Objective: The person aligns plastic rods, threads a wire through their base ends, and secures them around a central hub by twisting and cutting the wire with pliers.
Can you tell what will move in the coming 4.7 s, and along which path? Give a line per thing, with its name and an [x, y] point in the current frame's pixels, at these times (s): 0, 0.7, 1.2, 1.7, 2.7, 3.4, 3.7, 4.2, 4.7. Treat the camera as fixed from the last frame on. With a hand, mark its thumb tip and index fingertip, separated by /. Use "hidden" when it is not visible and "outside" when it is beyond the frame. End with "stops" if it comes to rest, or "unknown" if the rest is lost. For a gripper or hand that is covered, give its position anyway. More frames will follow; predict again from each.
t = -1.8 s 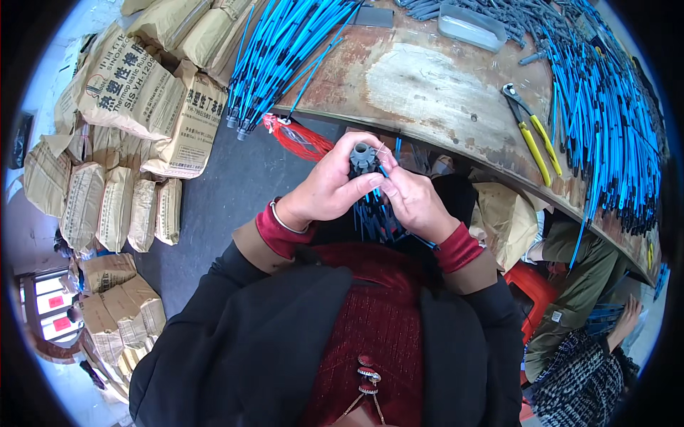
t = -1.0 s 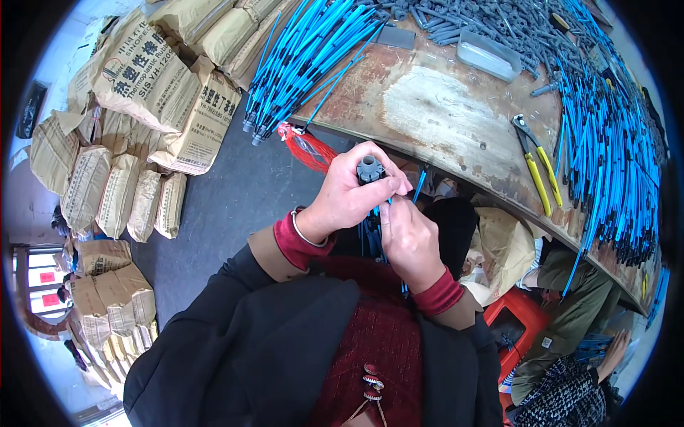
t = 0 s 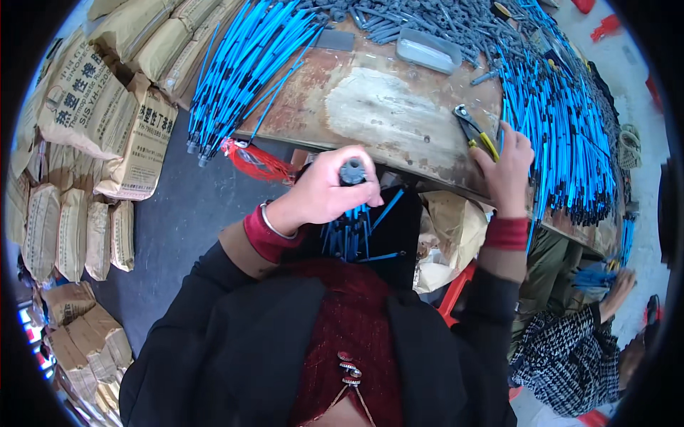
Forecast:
bundle of blue plastic rods with gray hub: [349, 213] [347, 217] [348, 225] [355, 226] [364, 223] stops
yellow-handled cutting pliers: [477, 135] [454, 192] [431, 196] [430, 204] [422, 238] [427, 245] [428, 247] [433, 235] [433, 225]
left hand: [373, 189]/[371, 180] [386, 199]/[380, 184] [393, 225]/[386, 188] [401, 218]/[392, 183] [397, 240]/[402, 209] [395, 240]/[403, 211] [402, 232]/[403, 206] [409, 225]/[404, 203] [409, 219]/[401, 198]
right hand: [488, 145]/[503, 129] [439, 213]/[458, 172] [454, 204]/[434, 189] [445, 221]/[436, 198] [436, 289]/[415, 255] [438, 288]/[429, 251] [445, 284]/[418, 243] [436, 250]/[431, 223] [446, 255]/[442, 250]

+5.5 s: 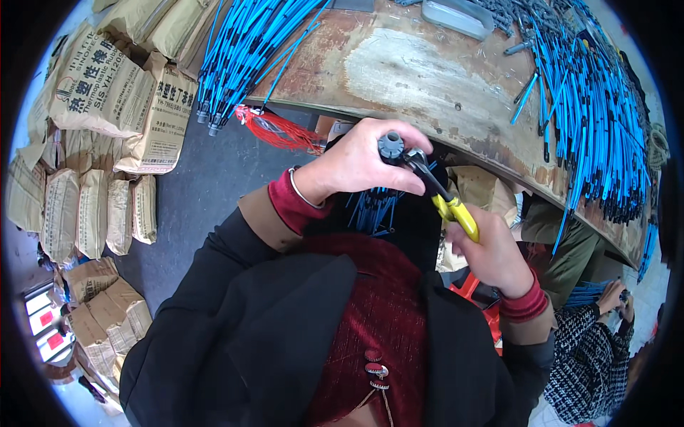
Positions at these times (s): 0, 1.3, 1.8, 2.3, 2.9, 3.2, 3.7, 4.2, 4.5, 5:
bundle of blue plastic rods with gray hub: [379, 190] [373, 196] [387, 207] [380, 208] [375, 218] [370, 211] [365, 204] [371, 209] [369, 208] [376, 216]
yellow-handled cutting pliers: [445, 200] [451, 182] [453, 228] [458, 224] [455, 214] [462, 211] [438, 221] [439, 228] [434, 221] [449, 227]
left hand: [418, 192]/[427, 151] [406, 194]/[403, 167] [411, 227]/[425, 192] [421, 214]/[426, 188] [424, 228]/[431, 199] [419, 215]/[422, 188] [397, 217]/[399, 190] [401, 218]/[402, 194] [395, 217]/[399, 192] [408, 225]/[410, 196]
right hand: [453, 229]/[453, 228] [475, 189]/[451, 175] [461, 270]/[447, 232] [464, 256]/[457, 227] [464, 245]/[462, 230] [448, 245]/[448, 215] [446, 277]/[441, 202] [452, 253]/[442, 212] [447, 250]/[435, 213] [465, 258]/[454, 211]

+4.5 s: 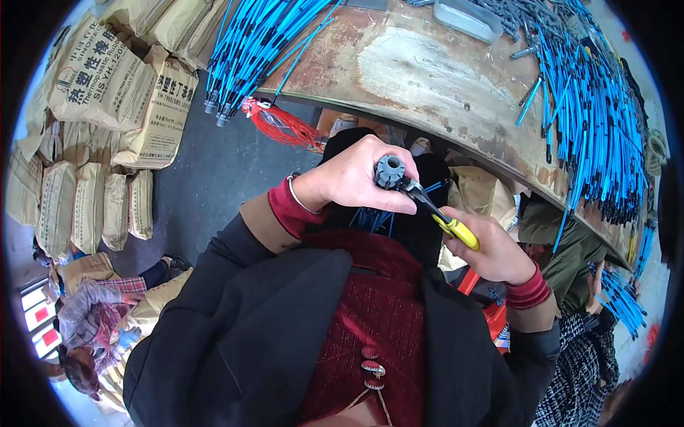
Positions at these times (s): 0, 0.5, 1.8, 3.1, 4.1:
bundle of blue plastic rods with gray hub: [379, 203] [386, 211] [380, 183] [438, 219] [454, 199]
yellow-handled cutting pliers: [441, 217] [456, 222] [488, 163] [503, 110] [503, 110]
left hand: [405, 212]/[409, 188] [418, 220]/[420, 191] [395, 196]/[429, 127] [451, 196]/[451, 175] [431, 150]/[437, 134]
right hand: [453, 245]/[442, 210] [471, 253]/[461, 207] [478, 203]/[487, 175] [495, 193]/[502, 171] [524, 170]/[529, 152]

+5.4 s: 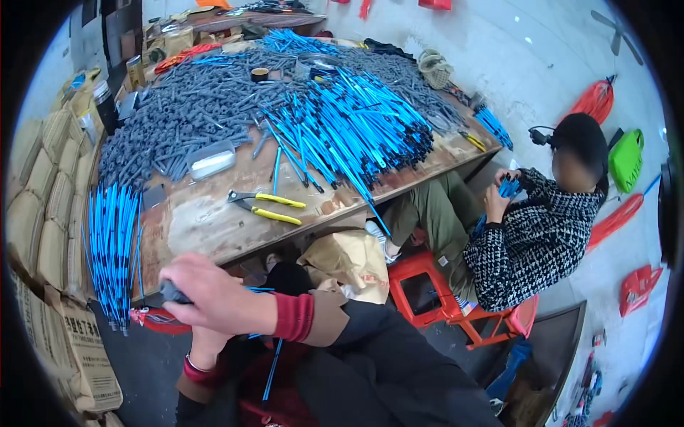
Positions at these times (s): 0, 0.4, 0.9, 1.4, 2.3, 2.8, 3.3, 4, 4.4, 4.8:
bundle of blue plastic rods with gray hub: [219, 310] [166, 286] [233, 273] [326, 213] [224, 330] [262, 354] [233, 355] [237, 359] [238, 353] [244, 307]
left hand: [251, 319]/[219, 273] [150, 298]/[139, 255] [235, 309]/[198, 246] [209, 237]/[203, 204] [232, 339]/[227, 322] [250, 366]/[256, 348] [208, 359]/[229, 350] [215, 377]/[236, 363] [216, 368]/[233, 353] [242, 306]/[239, 296]
right hand: [172, 300]/[165, 269] [337, 333]/[283, 296] [333, 235]/[282, 204] [337, 221]/[335, 174] [251, 360]/[228, 295] [245, 296]/[236, 260] [274, 325]/[256, 318] [266, 318]/[255, 321] [245, 299]/[239, 294] [273, 323]/[267, 268]

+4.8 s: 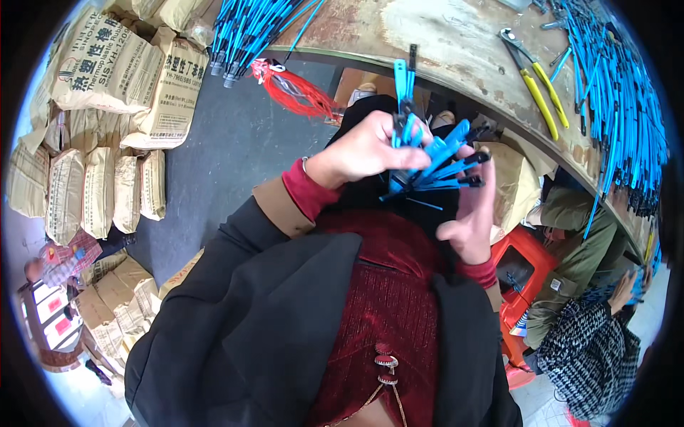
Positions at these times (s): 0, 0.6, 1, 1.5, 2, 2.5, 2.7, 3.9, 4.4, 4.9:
bundle of blue plastic rods with gray hub: [422, 160] [447, 182] [455, 187] [447, 185] [456, 191] [457, 189] [457, 188] [462, 159] [382, 106] [321, 114]
left hand: [422, 159]/[426, 143] [428, 207]/[445, 165] [418, 230]/[445, 181] [412, 125]/[413, 99] [441, 171]/[441, 160] [446, 173]/[429, 166] [445, 169]/[431, 164] [450, 189]/[451, 149] [388, 124]/[390, 107] [338, 124]/[351, 118]
right hand: [440, 210]/[484, 146] [446, 176]/[475, 158] [457, 173]/[484, 158] [450, 174]/[475, 163] [462, 191]/[491, 173] [466, 178]/[492, 169] [463, 173]/[488, 167] [468, 159]/[481, 140] [396, 103]/[409, 85] [351, 144]/[354, 84]

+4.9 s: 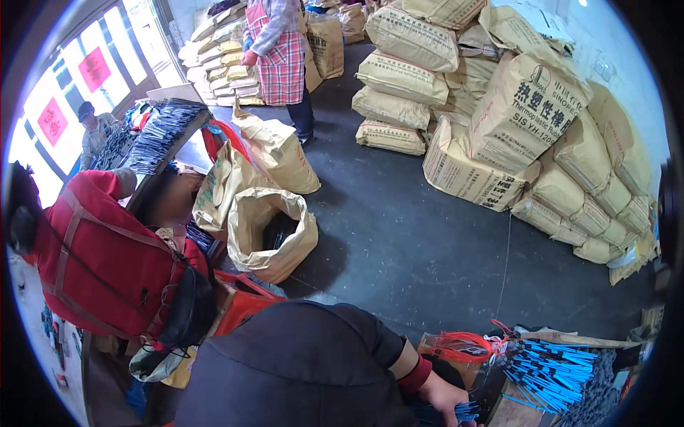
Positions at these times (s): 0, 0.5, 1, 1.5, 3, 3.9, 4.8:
bundle of blue plastic rods with gray hub: [460, 412] [443, 419] outside outside outside outside outside

